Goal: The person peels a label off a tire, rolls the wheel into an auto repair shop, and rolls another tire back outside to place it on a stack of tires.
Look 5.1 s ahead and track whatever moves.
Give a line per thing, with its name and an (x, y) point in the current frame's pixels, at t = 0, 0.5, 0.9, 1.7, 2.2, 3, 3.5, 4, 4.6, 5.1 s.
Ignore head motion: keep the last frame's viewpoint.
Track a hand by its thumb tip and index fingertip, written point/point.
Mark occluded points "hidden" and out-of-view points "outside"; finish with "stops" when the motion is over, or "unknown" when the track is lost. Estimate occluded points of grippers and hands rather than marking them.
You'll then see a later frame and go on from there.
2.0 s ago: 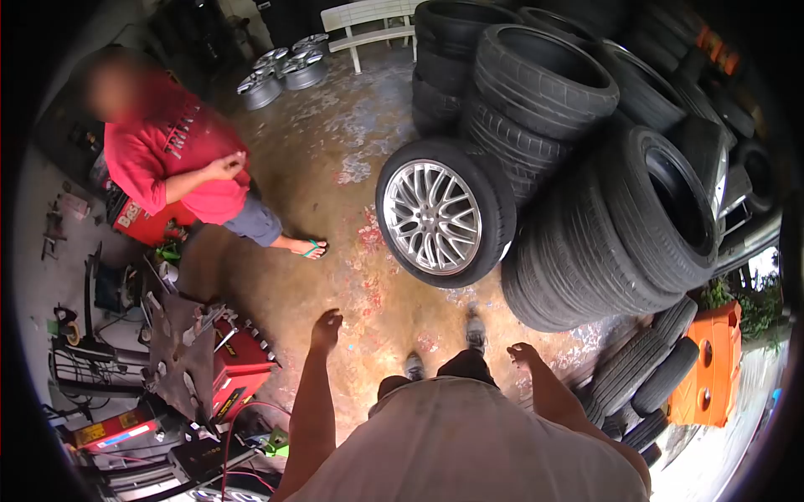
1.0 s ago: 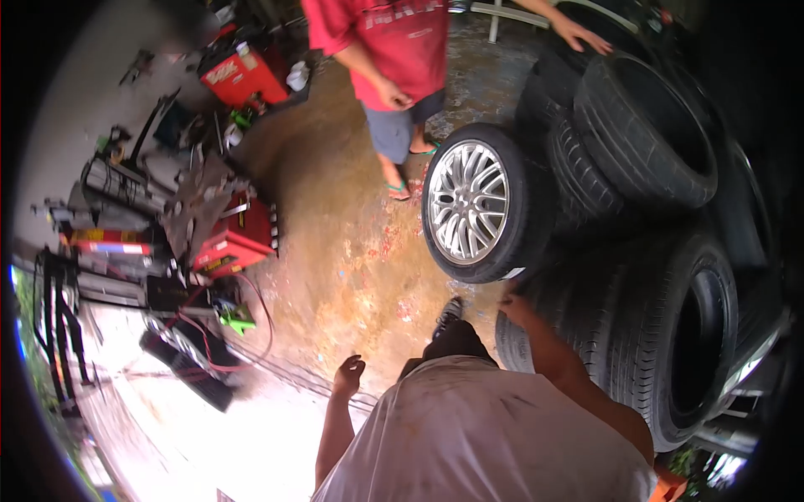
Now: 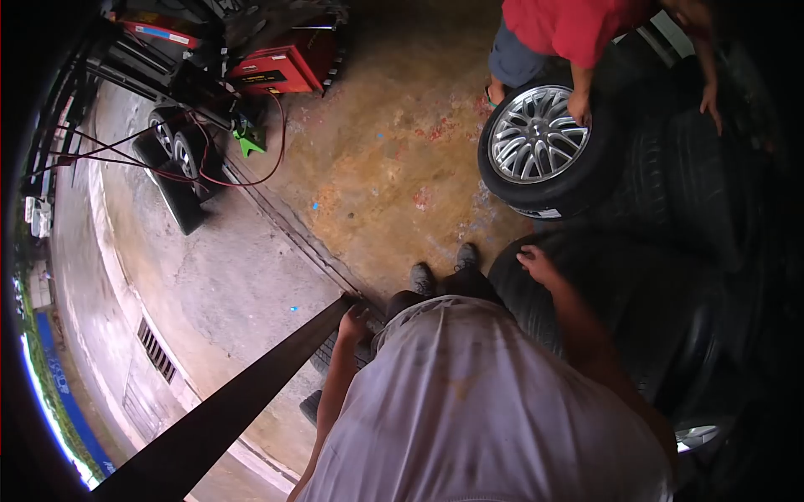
black tire on silver multi-spoke rim: (548, 144) (548, 144) (548, 144) (548, 144) (548, 144) (548, 144) (549, 144) (551, 138) (505, 143) (407, 157)
left hand: (370, 313)/(368, 307) (359, 328)/(357, 326) (367, 308)/(364, 300) (370, 310)/(367, 309) (367, 306)/(363, 304) (394, 283)/(389, 281) (392, 328)/(387, 335) (447, 219)/(437, 218) (491, 152)/(479, 110) (401, 161)/(385, 193)
right hand: (518, 255)/(522, 249) (525, 287)/(528, 284) (518, 269)/(522, 263) (526, 273)/(530, 270) (523, 260)/(526, 257) (600, 170)/(604, 177) (609, 122)/(617, 129) (608, 113)/(618, 131) (533, 104)/(529, 68) (357, 80)/(366, 81)

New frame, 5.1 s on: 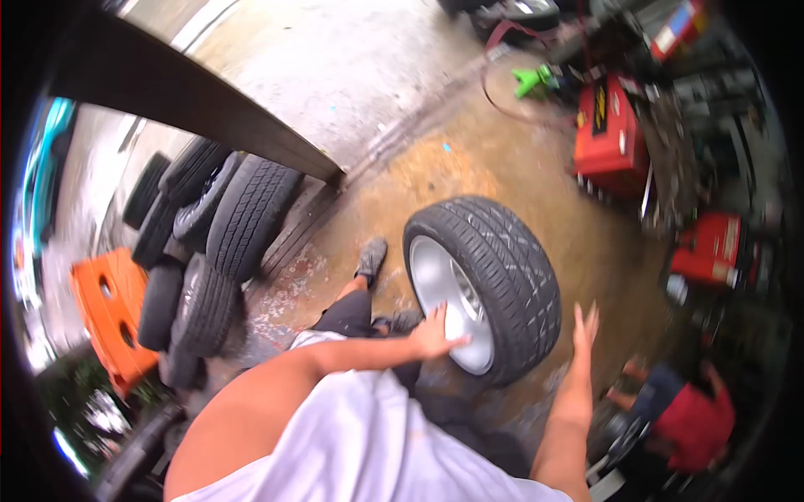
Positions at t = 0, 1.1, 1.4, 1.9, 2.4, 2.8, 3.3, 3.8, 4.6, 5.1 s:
black tire on silver multi-spoke rim: (482, 289) (453, 124) (431, 88) (445, 46) (428, 24) (405, 19) (374, 11) (365, 9) (367, 12) (360, 5)
white and purple tire label: hidden hidden hidden hidden (430, 89) (384, 62) outside outside (364, 17) (349, 29)
left hand: (468, 342)/(440, 301) (421, 168)/(396, 145) (417, 107)/(388, 90) (438, 16)/(414, 16) outside outside outside outside outside outside
right hand: (572, 298)/(570, 291) (467, 114)/(508, 110) (457, 22)/(497, 26) (473, 9)/(502, 9) outside outside outside outside outside outside

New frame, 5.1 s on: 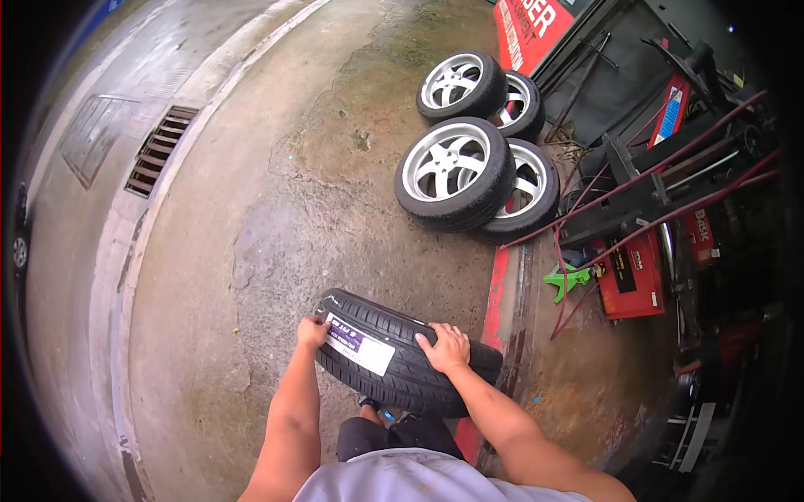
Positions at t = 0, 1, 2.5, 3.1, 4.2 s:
black tire on silver multi-spoke rim: (404, 355) (429, 357) (402, 361) (341, 314) hidden
white and purple tire label: (359, 344) (377, 346) hidden (204, 446) hidden
left hand: (329, 325)/(325, 324) (344, 324)/(340, 325) outside (180, 431)/(172, 429) unknown
right hand: (421, 337)/(433, 326) (445, 336)/(457, 326) (456, 351)/(471, 336) (371, 293)/(398, 272) unknown

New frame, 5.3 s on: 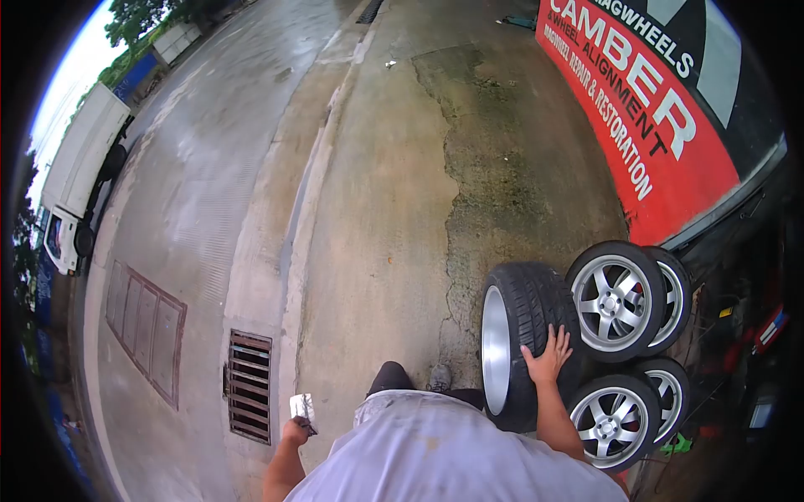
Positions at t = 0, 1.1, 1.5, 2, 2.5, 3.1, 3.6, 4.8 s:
black tire on silver multi-spoke rim: (530, 345) (498, 106) (496, 92) (480, 52) (473, 22) (467, 10) outside outside
white and purple tire label: (303, 410) (366, 97) (329, 119) (376, 22) (377, 27) (381, 21) (396, 4) hidden
left hand: (310, 429)/(309, 424) (366, 109)/(368, 108) (344, 121)/(338, 126) (374, 20)/(374, 20) (383, 29)/(383, 31) (379, 19)/(379, 21) (393, 3)/(392, 5) outside
right hand: (523, 350)/(553, 325) (501, 102)/(525, 100) (518, 90)/(536, 102) (496, 43)/(509, 52) (484, 13)/(496, 17) (477, 2)/(490, 4) outside outside

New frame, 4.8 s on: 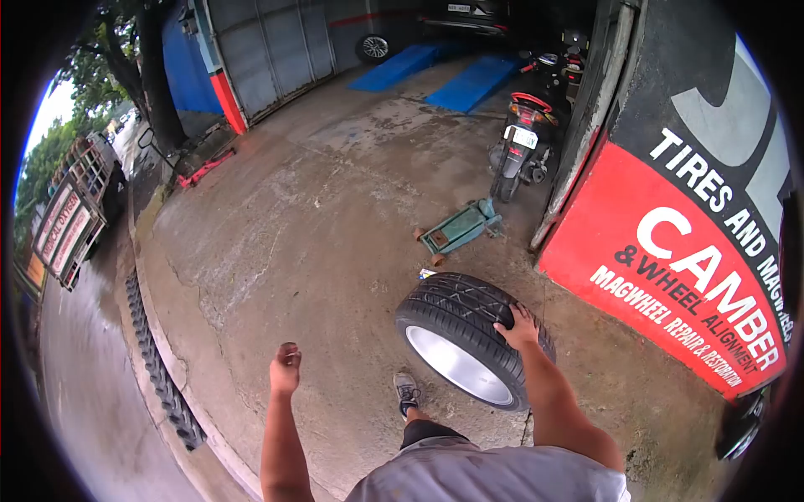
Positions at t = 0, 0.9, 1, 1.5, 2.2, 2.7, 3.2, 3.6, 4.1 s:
black tire on silver multi-spoke rim: (474, 339) (337, 211) (331, 203) (331, 164) (338, 124) (361, 106) (416, 86) (440, 78) (475, 77)
left hand: (300, 359)/(296, 352) (328, 246)/(323, 245) (320, 227)/(316, 229) (330, 191)/(315, 190) (334, 114)/(331, 118) (337, 118)/(331, 116) (411, 75)/(408, 83) (424, 79)/(421, 82) (453, 82)/(451, 85)
right hand: (495, 324)/(515, 308) (353, 216)/(380, 206) (349, 214)/(375, 205) (337, 164)/(362, 162) (333, 133)/(351, 133) (380, 95)/(387, 106) (413, 87)/(425, 94) (446, 75)/(456, 80) (484, 72)/(494, 77)

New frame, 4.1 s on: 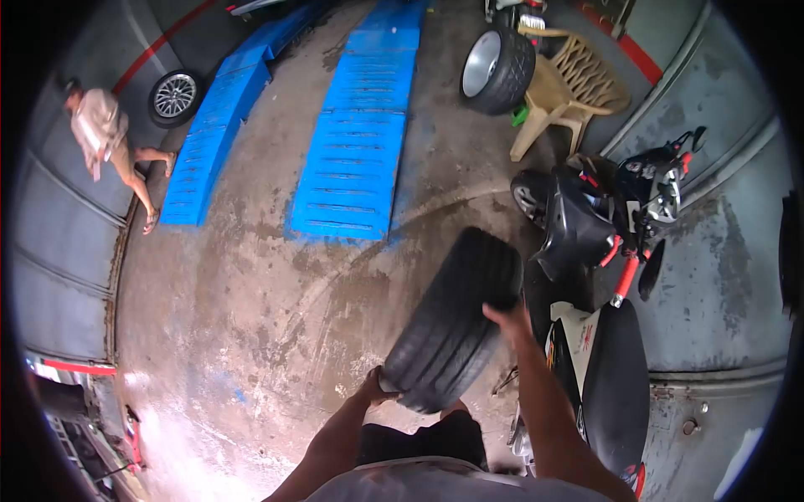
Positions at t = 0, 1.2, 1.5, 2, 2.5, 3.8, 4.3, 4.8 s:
black tire on silver multi-spoke rim: (452, 320) (453, 78) (455, 55) (451, 32) (454, 20) outside outside outside
left hand: (402, 396)/(386, 366) (459, 100)/(430, 91) (455, 62)/(430, 58) (449, 21)/(433, 24) (447, 15)/(433, 20) outside outside outside
right hand: (484, 310)/(511, 296) (472, 64)/(484, 66) (462, 45)/(471, 49) (468, 46)/(474, 49) (462, 34)/(471, 34) outside outside outside

